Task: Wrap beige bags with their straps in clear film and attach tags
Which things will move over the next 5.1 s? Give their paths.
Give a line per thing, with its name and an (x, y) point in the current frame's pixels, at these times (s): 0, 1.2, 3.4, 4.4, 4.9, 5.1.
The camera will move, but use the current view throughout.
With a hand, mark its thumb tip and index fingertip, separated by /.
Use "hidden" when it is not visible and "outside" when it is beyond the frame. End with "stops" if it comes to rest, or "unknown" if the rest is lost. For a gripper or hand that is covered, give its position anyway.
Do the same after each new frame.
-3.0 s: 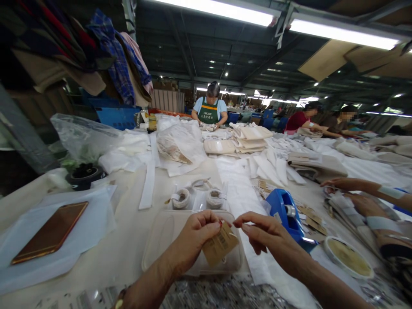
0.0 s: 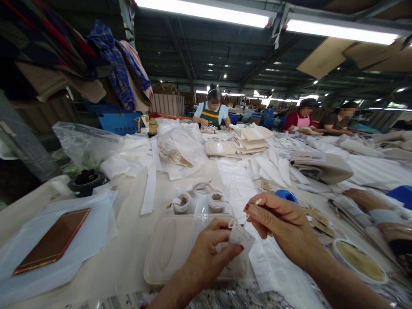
brown paper hang tag with string: (241, 240) (229, 229) hidden hidden (210, 184) (210, 184)
left hand: (245, 249)/(250, 245) (224, 233)/(238, 235) (208, 192)/(212, 193) (209, 189)/(211, 190) (209, 178)/(211, 178) (210, 178)/(210, 176)
right hand: (248, 206)/(250, 219) (237, 204)/(237, 215) (211, 189)/(214, 189) (219, 187)/(216, 190) (221, 175)/(218, 179) (221, 175)/(218, 178)

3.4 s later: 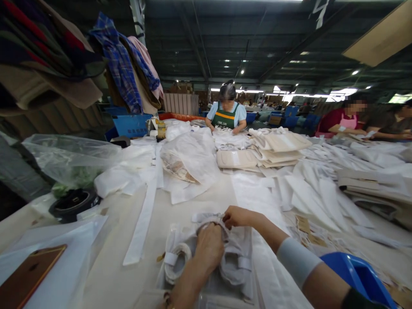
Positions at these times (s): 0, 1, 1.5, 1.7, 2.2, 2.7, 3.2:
brown paper hang tag with string: hidden hidden (220, 231) (220, 231) (224, 228) (227, 231) (215, 220)
left hand: (217, 235)/(223, 234) (219, 234)/(222, 237) (220, 224)/(223, 217) (222, 225)/(222, 214) (230, 235)/(231, 234) (221, 223)/(223, 228) (221, 222)/(224, 208)
right hand: (221, 226)/(226, 227) (234, 226)/(229, 229) (238, 212)/(233, 216) (238, 215)/(232, 217) (229, 228)/(221, 224) (233, 222)/(230, 226) (227, 220)/(225, 222)

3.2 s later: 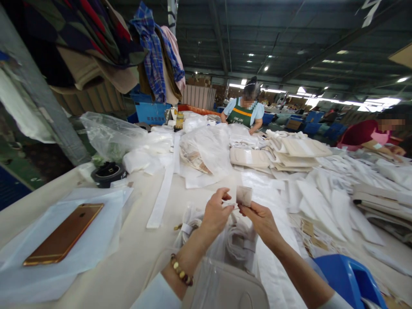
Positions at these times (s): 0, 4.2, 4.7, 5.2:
beige bag with coiled straps: (216, 275) (216, 275) (216, 275) (212, 303)
left hand: (234, 207)/(238, 196) outside (242, 306)/outside (232, 299)/outside

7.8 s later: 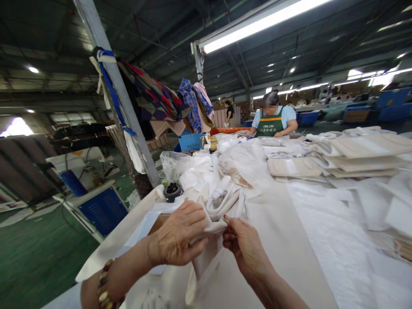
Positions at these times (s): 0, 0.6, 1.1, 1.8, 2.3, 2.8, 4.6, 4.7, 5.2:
beige bag with coiled straps: (210, 240) (206, 241) (212, 236) (215, 241) (219, 243) (219, 238) (249, 250) (252, 252) (232, 253)
left hand: (207, 236)/(208, 235) (205, 239)/(199, 244) (205, 239)/(208, 232) (214, 240)/(205, 243) (209, 266)/(208, 248) (219, 269)/(211, 243) (259, 280)/(244, 246) (262, 287)/(242, 252) (231, 227)/(240, 217)
right hand: (224, 216)/(231, 226) (215, 219)/(215, 216) (222, 211)/(223, 213) (221, 216)/(218, 215) (220, 235)/(227, 244) (225, 242)/(230, 249) (233, 226)/(228, 226) (233, 228)/(229, 227) (241, 226)/(236, 226)

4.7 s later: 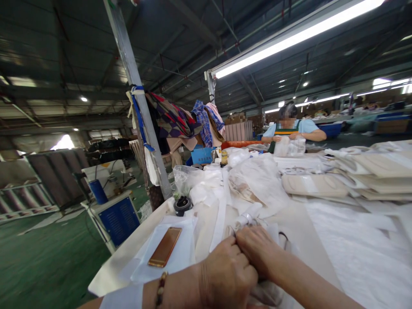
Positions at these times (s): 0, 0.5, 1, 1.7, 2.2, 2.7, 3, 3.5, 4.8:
beige bag with coiled straps: (261, 279) (237, 277) (231, 290) outside outside outside outside (247, 308) hidden
left hand: outside/(252, 278) (239, 247)/(248, 237) (235, 248)/(239, 250) outside/(245, 278) outside/(258, 297) outside/(269, 308) outside/(270, 306) outside/(261, 300) unknown
right hand: (242, 249)/(238, 248) (250, 248)/(246, 247) (251, 271)/(242, 257) (263, 292)/(259, 295) outside outside outside outside outside

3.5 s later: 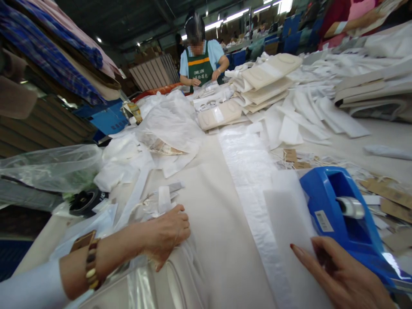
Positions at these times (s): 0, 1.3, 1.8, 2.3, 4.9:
beige bag with coiled straps: (151, 279) hidden hidden (165, 262) (181, 262)
white foam strip: (292, 245) (203, 242) (214, 247) (208, 240) (223, 221)
right hand: (296, 250)/(307, 255) (216, 262)/(214, 259) (245, 271)/(219, 255) (220, 275)/(214, 274) (219, 251)/(224, 218)

